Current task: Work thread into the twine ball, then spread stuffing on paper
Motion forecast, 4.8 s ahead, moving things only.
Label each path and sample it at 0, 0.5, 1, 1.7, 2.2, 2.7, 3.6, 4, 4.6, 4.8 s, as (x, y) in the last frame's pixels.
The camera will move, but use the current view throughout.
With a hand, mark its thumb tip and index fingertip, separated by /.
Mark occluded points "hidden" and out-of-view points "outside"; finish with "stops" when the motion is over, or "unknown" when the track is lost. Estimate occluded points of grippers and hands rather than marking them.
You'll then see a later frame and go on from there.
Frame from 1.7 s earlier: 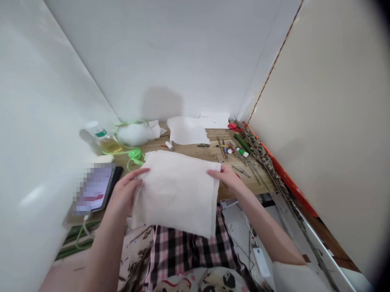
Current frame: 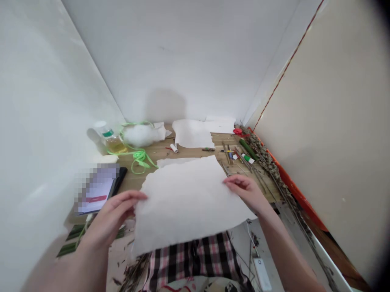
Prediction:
white paper towel sheet: (188, 203) (180, 191) (188, 176) (188, 183) (189, 182) (188, 182) (188, 181) (190, 181) (193, 178) (193, 178)
left hand: (140, 197)/(142, 195) (133, 196)/(127, 203) (154, 170)/(149, 177) (161, 173)/(156, 167) (189, 191)/(186, 176) unknown
right hand: (226, 183)/(224, 183) (239, 184)/(240, 189) (221, 164)/(222, 169) (221, 175)/(221, 170) (223, 179)/(223, 180) (233, 174)/(233, 176) (192, 189)/(193, 173) unknown

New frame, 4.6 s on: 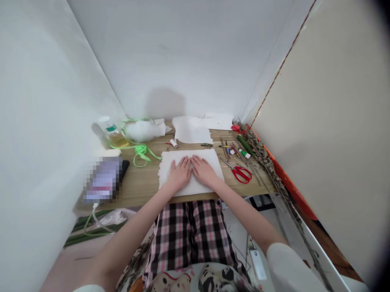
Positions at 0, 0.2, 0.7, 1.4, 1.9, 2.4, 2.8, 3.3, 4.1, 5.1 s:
large wad of white stuffing: (140, 131) (140, 131) (140, 131) (140, 131) (140, 131) (140, 131) (140, 131) (148, 128) (178, 158) (166, 166)
left hand: (190, 169)/(191, 160) (190, 169)/(190, 158) (186, 167)/(187, 157) (183, 165)/(182, 155) (182, 165)/(181, 155) (183, 165)/(179, 154) (161, 144)/(144, 129) (148, 135)/(140, 124) (169, 160)/(174, 157) (174, 166)/(172, 164)
right hand: (194, 168)/(191, 158) (192, 168)/(192, 157) (196, 165)/(199, 154) (195, 167)/(201, 154) (195, 168)/(200, 156) (202, 164)/(202, 159) (203, 163)/(202, 159) (201, 165)/(202, 159) (187, 174)/(193, 150) (183, 188)/(178, 188)

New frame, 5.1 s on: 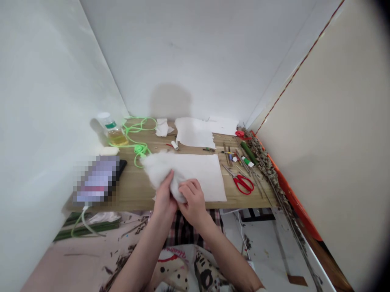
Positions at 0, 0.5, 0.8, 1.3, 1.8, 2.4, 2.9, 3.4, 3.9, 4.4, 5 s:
large wad of white stuffing: (165, 170) (166, 174) (166, 175) (167, 171) (165, 171) (162, 172) (158, 170) (153, 169) (154, 167) (157, 164) (157, 161)
right hand: (181, 196)/(175, 196) (184, 201)/(181, 207) (186, 202)/(185, 208) (187, 196)/(183, 180) (183, 199)/(178, 199) (183, 204)/(182, 210) (179, 202)/(174, 197) (175, 207)/(172, 203) (176, 210)/(174, 208) (180, 213)/(178, 209) (185, 214)/(178, 212)

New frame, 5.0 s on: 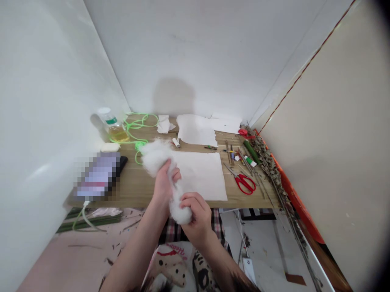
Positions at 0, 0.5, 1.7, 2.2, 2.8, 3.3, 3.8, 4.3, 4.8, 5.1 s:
large wad of white stuffing: (157, 158) (151, 156) (153, 126) stops
small tuft of white stuffing: hidden (180, 212) (202, 171) (194, 161) stops
left hand: (174, 157)/(168, 169) (170, 156)/(163, 164) (177, 145)/(170, 133) (191, 160)/(187, 163) (184, 157)/(182, 163) (194, 164)/(188, 153) (190, 163)/(187, 153) (191, 164)/(189, 156) (187, 166)/(186, 154) (184, 164)/(185, 154)
right hand: (185, 213)/(178, 211) (185, 216)/(179, 214) (201, 172)/(203, 167) (194, 165)/(197, 157) (201, 166)/(200, 159) (199, 160)/(198, 158) (193, 165)/(198, 156) (196, 169)/(197, 159) stops

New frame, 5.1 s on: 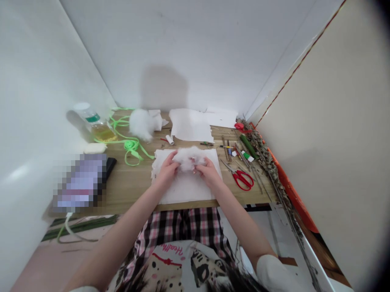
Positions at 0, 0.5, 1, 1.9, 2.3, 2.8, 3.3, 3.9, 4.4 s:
small tuft of white stuffing: (190, 158) (186, 159) (190, 159) (187, 161) (187, 161) (187, 163) (186, 164) (185, 166) (187, 163)
right hand: (194, 167)/(195, 159) (198, 165)/(199, 164) (199, 158)/(204, 163) (197, 162)/(187, 159) (193, 167)/(186, 156) (194, 166)/(186, 159) (193, 167)/(188, 166) (193, 169)/(189, 169) (192, 168)/(186, 164)

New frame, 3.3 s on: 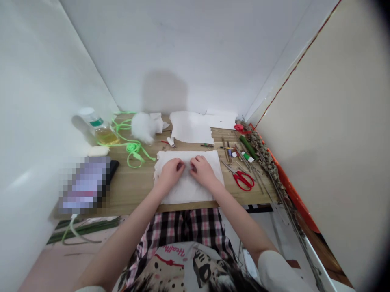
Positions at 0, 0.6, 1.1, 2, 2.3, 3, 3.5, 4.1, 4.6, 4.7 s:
small tuft of white stuffing: (187, 165) (186, 167) (188, 165) (194, 164) (196, 164) (193, 163) (187, 163) (183, 163) (180, 167) (179, 167)
white paper sheet with ragged edges: (191, 127) (191, 127) (191, 127) (191, 127) (191, 127) (191, 127) (174, 133) (185, 127) (191, 128) (191, 128)
left hand: (183, 166)/(183, 167) (181, 164)/(181, 168) (182, 168)/(187, 163) (185, 171)/(193, 161) (195, 177)/(198, 165) (190, 172)/(191, 164) (188, 174)/(190, 170) (180, 167)/(182, 158) (177, 167)/(179, 163) (176, 167)/(178, 163)
right hand: (193, 168)/(189, 168) (194, 170)/(190, 170) (193, 169)/(187, 166) (205, 164)/(199, 158) (203, 165)/(198, 156) (203, 164)/(197, 156) (189, 144)/(186, 144) (203, 131)/(200, 124) (187, 171)/(180, 169) (188, 171)/(182, 171)

